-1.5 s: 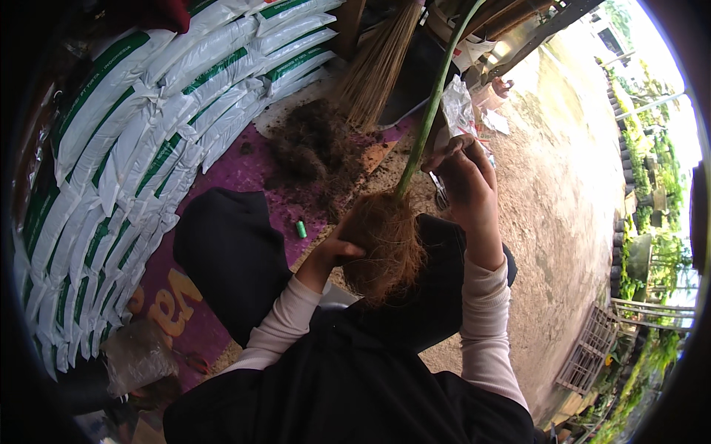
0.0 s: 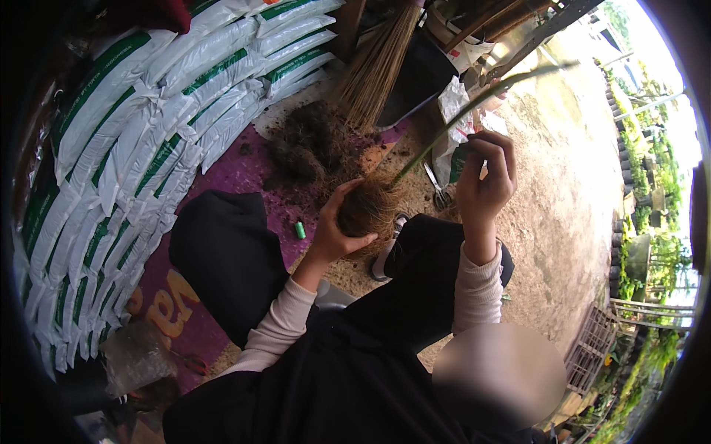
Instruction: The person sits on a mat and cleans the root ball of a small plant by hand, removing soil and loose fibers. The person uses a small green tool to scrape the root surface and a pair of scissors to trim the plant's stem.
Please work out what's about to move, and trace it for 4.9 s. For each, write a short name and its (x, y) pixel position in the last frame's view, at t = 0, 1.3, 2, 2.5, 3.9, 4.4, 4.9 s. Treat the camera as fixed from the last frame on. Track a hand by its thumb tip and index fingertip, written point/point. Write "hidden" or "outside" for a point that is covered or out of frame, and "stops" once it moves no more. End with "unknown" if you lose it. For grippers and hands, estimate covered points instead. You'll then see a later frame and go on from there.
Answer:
plant with coconut-fiber root ball: (370, 208) (353, 221) (351, 225) (351, 225) (347, 201) (338, 208) (366, 237)
left hand: (374, 234)/(363, 181) (320, 217)/(348, 184) (347, 229)/(367, 197) (343, 229)/(365, 195) (315, 205)/(329, 191) (303, 209)/(337, 184) (332, 243)/(364, 190)
right hand: (474, 146)/(472, 137) (407, 192)/(404, 176) (392, 199)/(390, 181) (412, 194)/(413, 184) (429, 180)/(424, 167) (421, 185)/(415, 175) (376, 179)/(361, 156)

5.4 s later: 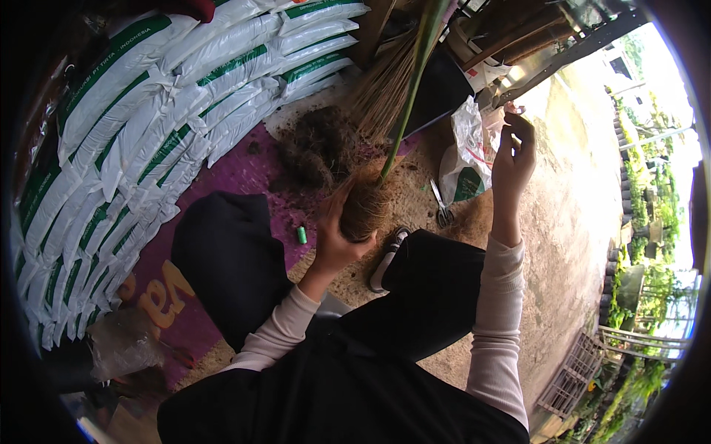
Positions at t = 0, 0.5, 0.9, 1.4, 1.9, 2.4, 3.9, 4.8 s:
plant with coconut-fiber root ball: (367, 205) (373, 217) (375, 218) (360, 202) (363, 216) (360, 206) (354, 206) (359, 219)
left hand: (373, 231)/(355, 180) (377, 242)/(381, 202) (377, 243)/(383, 199) (370, 226)/(347, 179) (355, 228)/(352, 185) (367, 229)/(340, 174) (359, 227)/(334, 175) (343, 237)/(351, 184)
right hand: (501, 130)/(506, 116) (375, 197)/(369, 184) (373, 187)/(370, 178) (376, 211)/(370, 198) (406, 213)/(401, 208) (401, 211)/(401, 198) (389, 206)/(391, 195) (395, 215)/(399, 194)

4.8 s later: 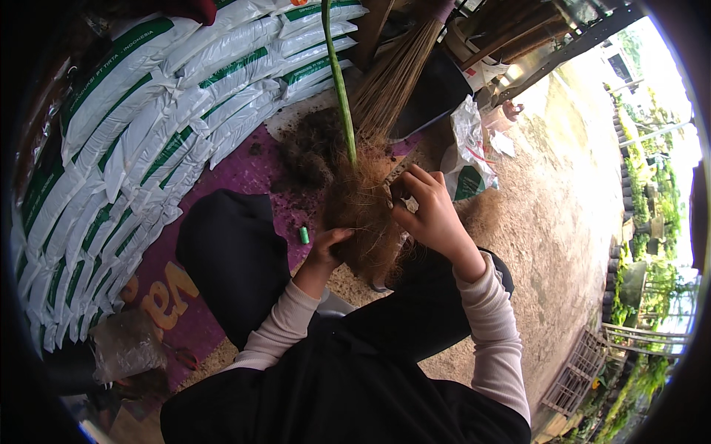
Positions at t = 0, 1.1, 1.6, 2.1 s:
plant with coconut-fiber root ball: (361, 216) (350, 234) (350, 240) (347, 240)
left hand: (345, 233)/(352, 182) (336, 220)/(372, 210) stops
right hand: (397, 211)/(400, 191) (394, 222)/(390, 205) (388, 227)/(382, 209) (388, 229)/(379, 211)

